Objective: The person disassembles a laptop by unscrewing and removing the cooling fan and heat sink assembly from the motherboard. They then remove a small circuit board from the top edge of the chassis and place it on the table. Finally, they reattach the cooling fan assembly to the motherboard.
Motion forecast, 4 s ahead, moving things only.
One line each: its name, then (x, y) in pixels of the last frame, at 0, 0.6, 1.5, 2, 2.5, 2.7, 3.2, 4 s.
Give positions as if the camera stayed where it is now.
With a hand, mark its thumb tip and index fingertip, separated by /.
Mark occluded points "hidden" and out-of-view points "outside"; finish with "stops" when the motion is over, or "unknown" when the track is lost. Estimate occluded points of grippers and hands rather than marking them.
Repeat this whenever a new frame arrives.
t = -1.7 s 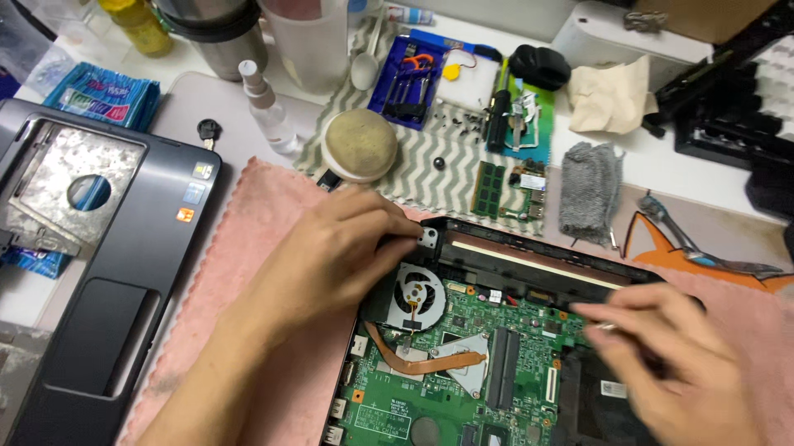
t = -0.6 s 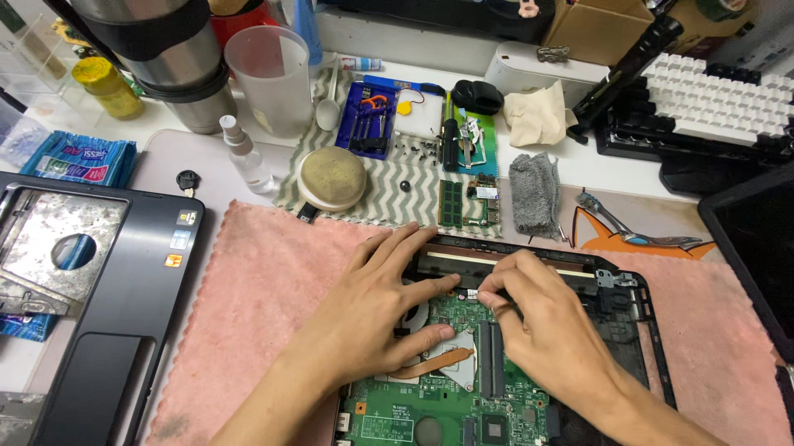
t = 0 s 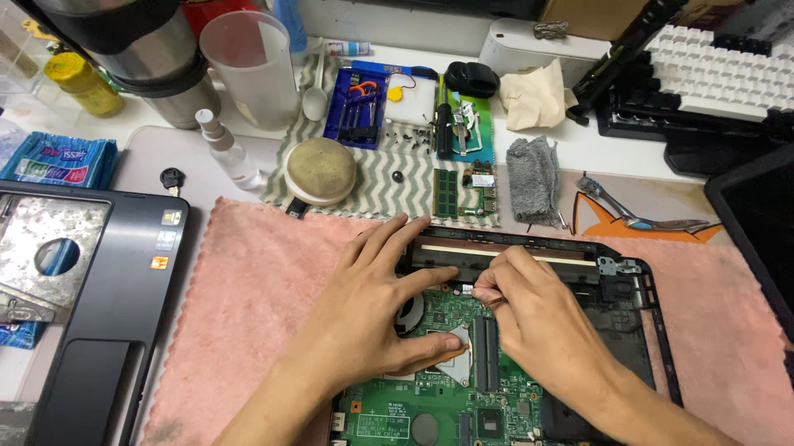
small silver precision screwdriver: (495, 301) (491, 294) (490, 308) (495, 291) (499, 274) (501, 267) (529, 322) (504, 326)
left hand: (460, 348)/(454, 272) (459, 348)/(457, 271) (459, 349)/(459, 273) (458, 351)/(460, 274) (460, 348)/(448, 270) (444, 329)/(438, 269) (389, 262)/(395, 255) (358, 245)/(380, 245)
right hand: (499, 293)/(484, 298) (503, 290)/(487, 297) (519, 303)/(496, 311) (513, 287)/(485, 284) (469, 268)/(474, 264) (490, 283)/(491, 269) (506, 324)/(507, 312) (495, 325)/(495, 320)

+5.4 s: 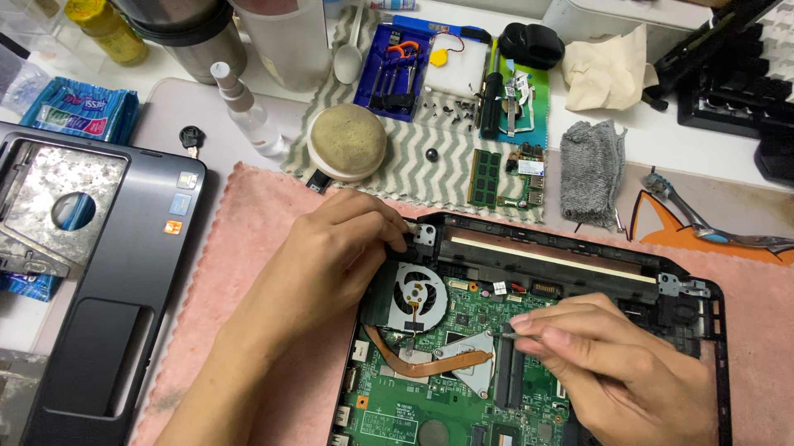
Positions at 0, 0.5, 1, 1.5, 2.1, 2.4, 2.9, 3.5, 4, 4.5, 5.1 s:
left hand: (374, 242)/(394, 250) (372, 245)/(396, 253) (369, 253)/(400, 256) (373, 248)/(408, 255) (435, 341)/(437, 277) stops
right hand: (520, 347)/(544, 329) (542, 347)/(534, 327) (505, 347)/(548, 322) (534, 340)/(533, 313) (512, 339)/(528, 317) (521, 341)/(523, 311) (507, 348)/(527, 311) (530, 341)/(520, 310) (516, 358)/(522, 326) (523, 352)/(509, 317) (536, 340)/(516, 316)

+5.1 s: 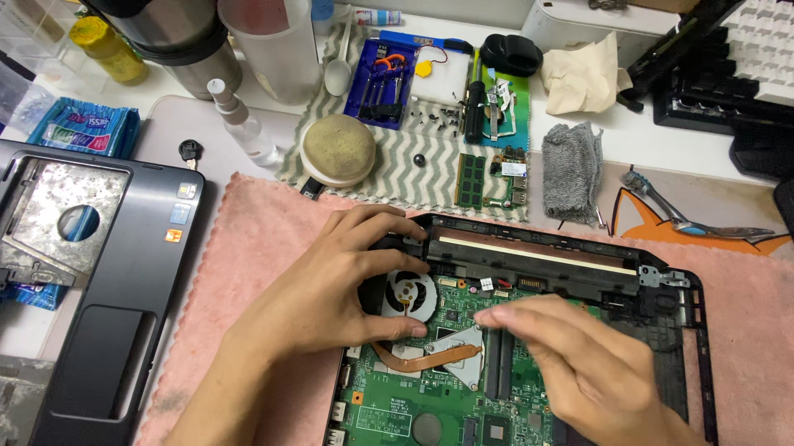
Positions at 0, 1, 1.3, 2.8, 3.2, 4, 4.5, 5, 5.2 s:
small silver precision screwdriver: hidden (502, 322) (509, 321) (460, 342) (458, 348) hidden hidden hidden hidden
left hand: (424, 336)/(427, 276) (412, 351)/(423, 267) (412, 345)/(421, 272) (405, 365)/(418, 344) (407, 367)/(429, 344) (433, 360)/(435, 346) (431, 353)/(424, 344) (426, 351)/(407, 342) (420, 349)/(432, 343)
right hand: (518, 330)/(497, 307) (517, 323)/(509, 290) (507, 336)/(508, 313) (457, 348)/(448, 336) (456, 349)/(447, 340) (438, 348)/(473, 353) (484, 354)/(457, 354) (450, 342)/(459, 359) (419, 359)/(465, 326)

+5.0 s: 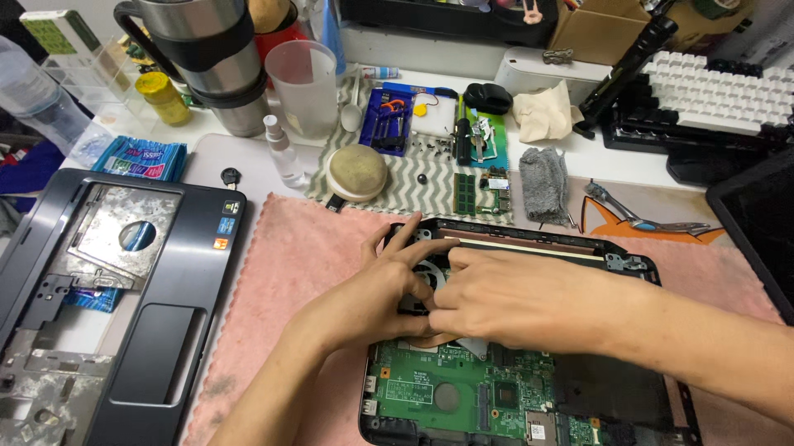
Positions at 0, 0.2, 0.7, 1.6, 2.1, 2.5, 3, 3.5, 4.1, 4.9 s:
left hand: (440, 332)/(423, 327) (434, 333)/(444, 327) (442, 333)/(424, 325) (443, 334)/(428, 325) (441, 331)/(439, 327) (442, 334)/(420, 328) (440, 335)/(436, 326) (439, 334)/(437, 326) (436, 334)/(423, 323) (442, 333)/(426, 323)
right hand: (461, 318)/(469, 330) (435, 338)/(471, 309) (481, 314)/(477, 332) (472, 320)/(474, 335) (460, 319)/(480, 331) (457, 327)/(463, 339) (490, 317)/(477, 329) (466, 314)/(462, 318) (471, 316)/(464, 337) (472, 319)/(468, 334)

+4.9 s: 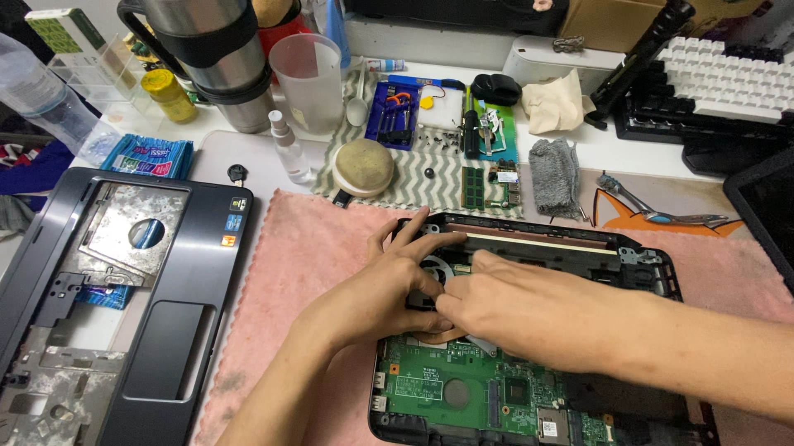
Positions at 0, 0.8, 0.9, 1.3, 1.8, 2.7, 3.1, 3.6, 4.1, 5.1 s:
left hand: (452, 329)/(435, 319) (449, 328)/(442, 320) (443, 330)/(431, 322) (446, 333)/(426, 323) (450, 329)/(433, 323) (450, 329)/(430, 322) (417, 269)/(419, 267) outside/(696, 405) outside/(684, 432) (462, 338)/(456, 329)
right hand: (481, 315)/(478, 330) (475, 311)/(470, 318) (473, 314)/(478, 332) (468, 315)/(473, 321) (467, 322)/(477, 335) (479, 312)/(484, 327) (435, 318)/(500, 310) (485, 311)/(494, 326) (460, 315)/(501, 318) (445, 338)/(479, 316)

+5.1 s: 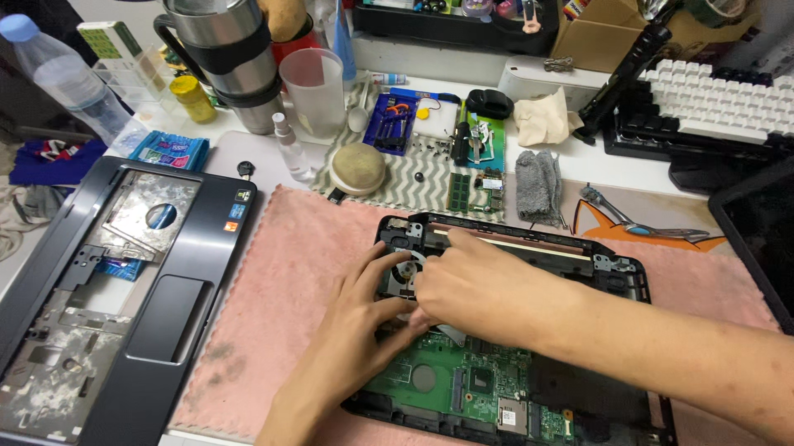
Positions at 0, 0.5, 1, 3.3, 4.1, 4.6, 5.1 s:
small silver precision screwdriver: hidden hidden hidden hidden (505, 332) (492, 331) (486, 324)
left hand: (426, 322)/(423, 316) (440, 367)/(464, 320) (520, 425)/(510, 395) (482, 439)/(523, 405) (439, 367)/(415, 367) (440, 372)/(417, 364) (441, 383)/(442, 356)
right hand: (415, 325)/(449, 307) (428, 314)/(427, 314) (362, 445)/outside (548, 445)/outside (478, 336)/(472, 335) (465, 339)/(461, 332) (461, 333)/(456, 329)

